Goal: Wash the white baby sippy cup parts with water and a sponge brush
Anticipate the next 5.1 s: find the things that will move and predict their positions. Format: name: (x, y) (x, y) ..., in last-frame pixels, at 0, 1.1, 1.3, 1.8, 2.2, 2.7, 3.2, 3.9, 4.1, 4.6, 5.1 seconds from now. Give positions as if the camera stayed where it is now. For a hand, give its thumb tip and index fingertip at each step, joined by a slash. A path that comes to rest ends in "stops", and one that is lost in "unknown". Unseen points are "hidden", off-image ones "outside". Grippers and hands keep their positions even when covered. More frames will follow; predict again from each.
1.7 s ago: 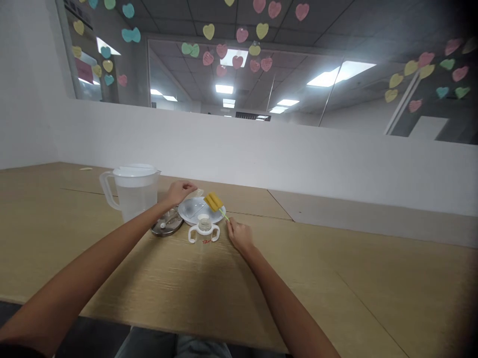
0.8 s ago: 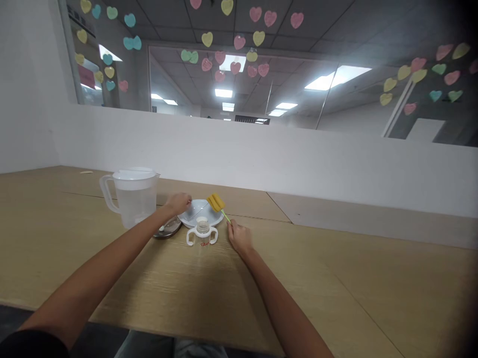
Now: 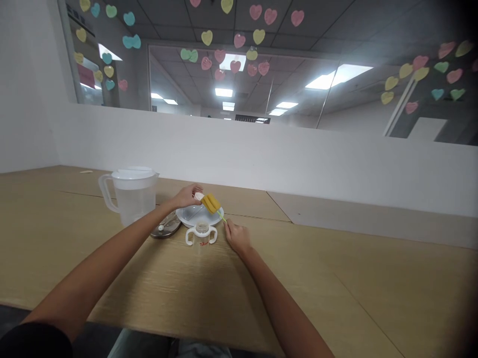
yellow sponge brush with green handle: (215, 207) (214, 208) (218, 207) (215, 209) (214, 209) (213, 209) (215, 208) (209, 217) (204, 218) (203, 222) (221, 205)
clear sippy cup with white handles: (202, 237) (202, 237) (202, 237) (202, 237) (202, 237) (202, 237) (202, 237) (188, 231) (174, 213) (178, 210) (177, 188)
white screw collar ring: (199, 196) (196, 198) (175, 197) hidden hidden hidden (162, 219) stops
left hand: (202, 204)/(204, 192) (199, 191)/(199, 193) (180, 200)/(180, 195) (165, 221)/(168, 213) unknown
right hand: (225, 224)/(227, 226) (225, 224)/(227, 227) (227, 223)/(230, 227) (225, 226)/(228, 228) (225, 226)/(227, 228) (225, 226)/(227, 228) (225, 225)/(228, 228) (224, 228)/(228, 234) (220, 229)/(226, 235) (211, 230)/(217, 233) (231, 221)/(234, 227)

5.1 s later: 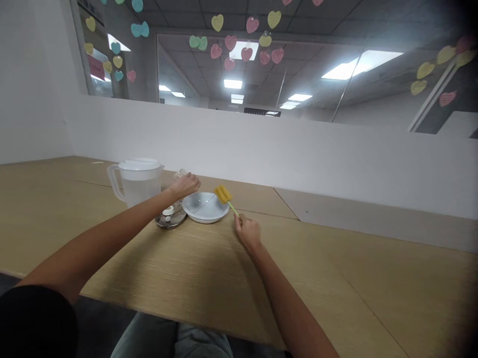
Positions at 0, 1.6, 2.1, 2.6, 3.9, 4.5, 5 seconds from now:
yellow sponge brush with green handle: (226, 199) (225, 212) stops
clear sippy cup with white handles: (183, 180) (203, 234) stops
thin wire straw brush: hidden hidden hidden hidden (207, 188) (207, 180) (208, 176)
steel kidney-shaped tray: (171, 217) (171, 217) (171, 217) (169, 214) (162, 223) (159, 224) (158, 225)
left hand: (196, 186)/(196, 188) (177, 212)/(178, 214) (177, 222)/(180, 222) (178, 224)/(179, 224) (185, 218)/(178, 221) (178, 219)/(178, 219) (175, 213)/(173, 216)

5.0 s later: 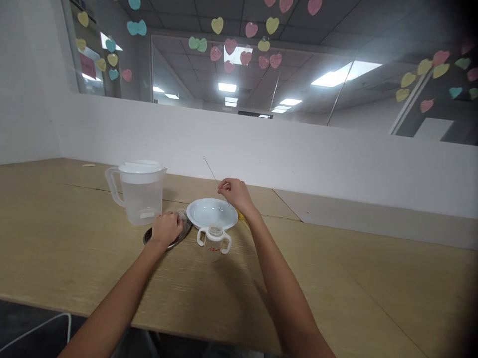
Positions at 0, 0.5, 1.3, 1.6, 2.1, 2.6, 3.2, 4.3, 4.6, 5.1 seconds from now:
thin wire straw brush: (215, 179) (220, 178) (213, 185) (209, 191) (206, 201) (212, 190) (213, 190) (204, 208) stops
clear silicone nipple with straw: hidden (184, 198) (202, 213) stops
left hand: (179, 218)/(176, 221) (184, 204)/(185, 206) (203, 216)/(205, 219) (203, 216)/(205, 219) (203, 216)/(205, 219) (203, 215)/(205, 218) (203, 216)/(205, 218) stops
right hand: (220, 192)/(219, 191) (224, 189)/(221, 186) (209, 200)/(208, 199) (209, 204)/(206, 205) (206, 206)/(204, 206) (209, 204)/(206, 204) (212, 205)/(207, 207) (209, 201)/(214, 213) (211, 211)/(209, 217) (209, 204)/(216, 216)

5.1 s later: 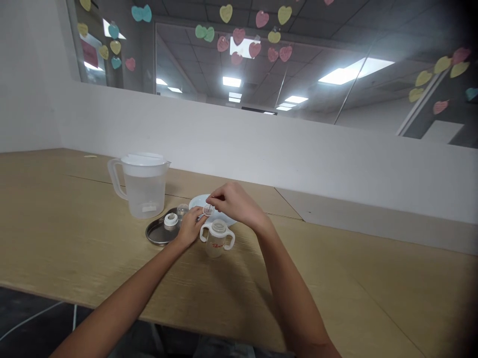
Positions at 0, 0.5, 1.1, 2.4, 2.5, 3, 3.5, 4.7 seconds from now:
thin wire straw brush: (209, 206) hidden hidden (210, 200) (211, 198) (212, 198) (226, 176) hidden
right hand: (214, 200)/(221, 212) (213, 206)/(218, 215) (211, 208)/(210, 209) (212, 187)/(215, 196) (214, 184)/(216, 194) (218, 181)/(221, 192) (242, 162)/(241, 176) (211, 215)/(210, 211)

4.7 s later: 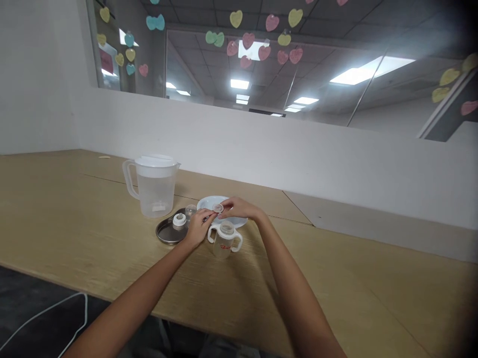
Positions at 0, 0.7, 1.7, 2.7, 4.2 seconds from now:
white screw collar ring: (179, 221) (179, 221) (179, 221) hidden (213, 204)
clear silicone nipple with straw: (219, 209) (222, 213) (226, 186) (228, 218) (205, 205)
left hand: (216, 214)/(218, 216) (218, 223)/(221, 210) (229, 236)/(228, 221) (186, 211)/(191, 207) (201, 198)/(200, 205)
right hand: (219, 216)/(217, 213) (229, 219)/(226, 220) (230, 190)/(227, 194) (235, 221)/(231, 217) (207, 212)/(213, 207)

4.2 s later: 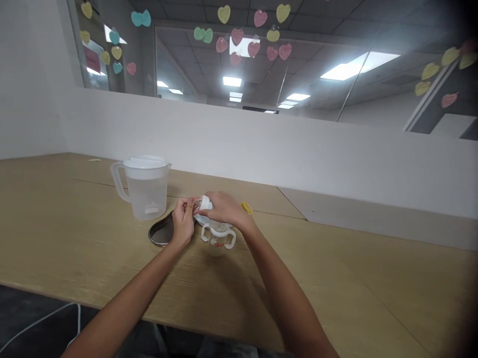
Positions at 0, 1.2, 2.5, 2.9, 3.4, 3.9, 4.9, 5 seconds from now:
clear dome cap: (184, 217) (184, 217) (184, 217) (184, 217) (184, 217) (184, 216) (222, 215) (221, 215)
white screw collar ring: (205, 204) (213, 218) (219, 224) (219, 220) (219, 229) stops
clear silicone nipple with straw: (197, 205) (210, 214) (219, 214) (218, 210) (219, 214) (220, 218) hidden hidden
left hand: (193, 199)/(193, 205) (222, 233)/(210, 208) (223, 236)/(216, 211) (224, 239)/(217, 211) (223, 239)/(213, 206) (186, 215)/(184, 207) (224, 238)/(215, 205) (224, 238)/(215, 205)
right hand: (199, 212)/(206, 207) (216, 230)/(207, 217) (220, 214)/(216, 208) (214, 224)/(213, 209) (211, 219)/(217, 216) (205, 211)/(222, 215) (225, 226)/(217, 215) (225, 228)/(217, 217)

